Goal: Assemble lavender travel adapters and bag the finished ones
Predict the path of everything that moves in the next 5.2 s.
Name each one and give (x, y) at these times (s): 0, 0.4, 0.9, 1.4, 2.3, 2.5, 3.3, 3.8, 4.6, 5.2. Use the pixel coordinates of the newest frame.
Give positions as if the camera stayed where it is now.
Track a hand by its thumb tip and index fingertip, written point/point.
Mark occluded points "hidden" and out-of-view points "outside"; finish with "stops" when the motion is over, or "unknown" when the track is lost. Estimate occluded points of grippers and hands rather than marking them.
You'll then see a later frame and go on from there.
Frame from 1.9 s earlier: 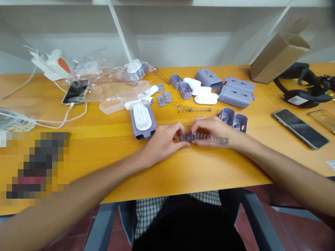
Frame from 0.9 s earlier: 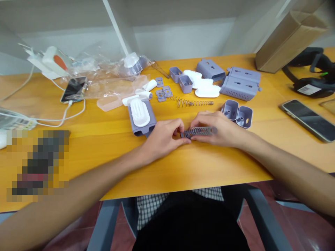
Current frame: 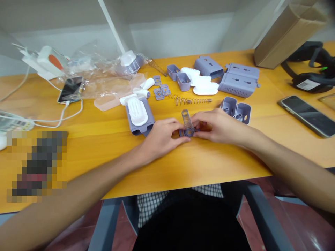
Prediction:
metal coil spring: (187, 122) (186, 115) (193, 119) (193, 126) (180, 118) (185, 131) (192, 158) (182, 146) (186, 156) (202, 109)
small lavender plate: (186, 132) (186, 132) (185, 132) (185, 134) (184, 132) (183, 132) (185, 129) (186, 122) (186, 125) (185, 122)
left hand: (189, 139)/(188, 132) (189, 139)/(187, 131) (189, 140)/(186, 130) (189, 139)/(189, 133) (187, 139)/(182, 130) (186, 138)/(185, 127) (188, 128)/(188, 123) (187, 125)/(183, 121) (189, 126)/(183, 122) (186, 124)/(184, 116)
right hand: (195, 134)/(186, 129) (192, 135)/(190, 132) (191, 135)/(192, 132) (196, 135)/(190, 133) (191, 135)/(183, 126) (188, 134)/(182, 125) (189, 127)/(183, 126) (181, 129)/(185, 124) (181, 129)/(185, 128) (184, 121)/(186, 124)

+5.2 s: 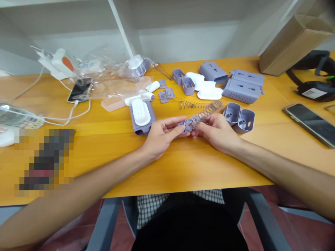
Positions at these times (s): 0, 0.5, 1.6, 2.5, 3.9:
metal coil spring: (206, 114) (210, 118) (198, 114) (201, 114) (201, 114)
small lavender plate: (188, 125) (190, 126) (198, 129) (199, 126) (199, 126)
left hand: (190, 127)/(188, 119) (190, 129)/(187, 121) (180, 141)/(183, 126) (189, 148)/(189, 130) (195, 142)/(189, 120)
right hand: (188, 124)/(190, 127) (187, 126)/(189, 128) (203, 134)/(199, 120) (208, 143)/(205, 126) (249, 126)/(254, 123)

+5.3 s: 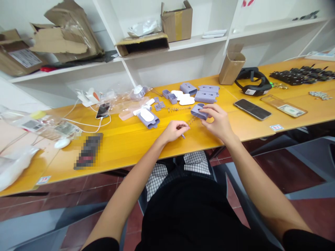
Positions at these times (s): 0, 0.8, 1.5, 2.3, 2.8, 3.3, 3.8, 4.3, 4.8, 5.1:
metal coil spring: (191, 123) (191, 125) (188, 129) (187, 128) (187, 129) (189, 128) (187, 130) (188, 133) (185, 131) hidden
small lavender plate: (183, 134) (182, 135) (176, 136) (176, 131) (176, 132) (179, 131) (177, 130) (179, 134) (179, 131) hidden
lavender end cap: (199, 112) (203, 121) (204, 126) (204, 124) (204, 124) (205, 124) (204, 127) (203, 129) (195, 128) (189, 131)
lavender adapter body with white oval top: (149, 118) (149, 118) (149, 118) (153, 122) (154, 126) (165, 133) (163, 132) (164, 133) (164, 132) (167, 135)
left hand: (189, 129)/(189, 131) (189, 125)/(187, 133) (183, 122)/(185, 124) (146, 128)/(150, 114) (150, 133)/(152, 118) (164, 143)/(161, 127) (163, 142)/(158, 126) (163, 144)/(158, 122) (164, 143)/(158, 126) (167, 146)/(162, 128)
right hand: (203, 119)/(198, 113) (199, 124)/(199, 109) (198, 127)/(197, 118) (199, 125)/(199, 117) (200, 125)/(199, 117) (200, 125)/(199, 116) (202, 129)/(198, 119) (200, 130)/(196, 121) (187, 126)/(189, 120) (184, 128)/(184, 123)

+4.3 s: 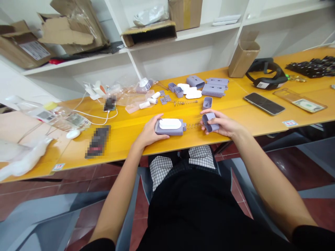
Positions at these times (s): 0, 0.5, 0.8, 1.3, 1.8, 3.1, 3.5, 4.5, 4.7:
lavender end cap: (210, 122) (201, 121) (196, 124) (194, 125) (194, 125) (192, 123) (192, 123) (192, 126) (197, 122)
lavender adapter body with white oval top: (170, 126) (169, 125) (173, 127) (173, 128) (173, 129) (175, 126) (174, 127) (179, 128) (181, 121)
left hand: (169, 137)/(164, 115) (169, 136)/(164, 118) (173, 138)/(168, 120) (173, 139)/(169, 121) (173, 139)/(170, 121) (176, 138)/(171, 120) (176, 138)/(170, 124) (180, 137)/(174, 121) (176, 130)/(168, 114)
right hand: (207, 124)/(203, 114) (194, 119)/(196, 113) (191, 121)/(191, 116) (190, 121)/(188, 117) (189, 119)/(190, 118) (188, 127)/(188, 114) (185, 135)/(187, 117) (183, 132)/(184, 117) (190, 129)/(190, 114)

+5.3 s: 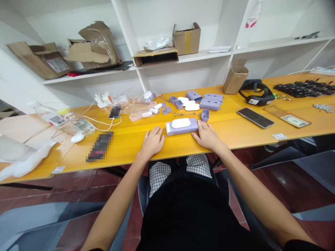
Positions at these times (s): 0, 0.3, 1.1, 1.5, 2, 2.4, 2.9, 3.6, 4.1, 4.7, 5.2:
lavender end cap: (193, 125) (193, 125) (193, 125) (193, 125) (193, 125) (199, 133) (208, 129) (206, 132) (208, 130) (201, 133) (196, 137)
lavender adapter body with white oval top: (180, 126) (180, 126) (180, 126) (180, 126) (180, 126) (185, 130) (192, 125) (190, 132) (192, 130) (186, 133) (181, 137)
clear plastic bag: (137, 108) (137, 108) (137, 108) (137, 108) (136, 109) (142, 117) (149, 130) (148, 132) (150, 131) (151, 136) (149, 137)
right hand: (192, 133)/(196, 120) (195, 134)/(198, 125) (194, 134)/(197, 125) (194, 135)/(197, 125) (194, 135)/(192, 122) (193, 140)/(196, 131) (199, 135)/(206, 126) (198, 141)/(203, 130) (199, 139)/(205, 129) (193, 144)/(198, 132) (191, 149)/(194, 137)

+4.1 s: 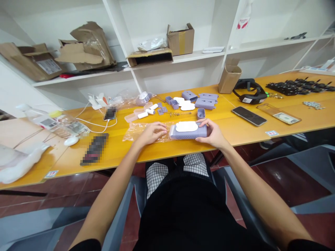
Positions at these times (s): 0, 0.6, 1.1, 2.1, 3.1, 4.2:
lavender end cap: (203, 130) (196, 133) (192, 137) (180, 135) (162, 137) (178, 129)
lavender adapter body with white oval top: (187, 130) (181, 133) (177, 137) (169, 137) (156, 138) (176, 142)
clear plastic bag: (146, 132) (146, 138) (144, 139) (147, 145) (152, 139) (176, 139)
left hand: (166, 132)/(167, 134) (171, 132)/(170, 134) (168, 134)/(169, 132) (172, 143)/(171, 132) (164, 146)/(165, 130) (173, 120)/(173, 120)
right hand: (195, 139)/(200, 128) (188, 144)/(194, 132) (187, 148)/(189, 137) (181, 142)/(185, 133) (165, 147)/(163, 125) (186, 122)/(191, 114)

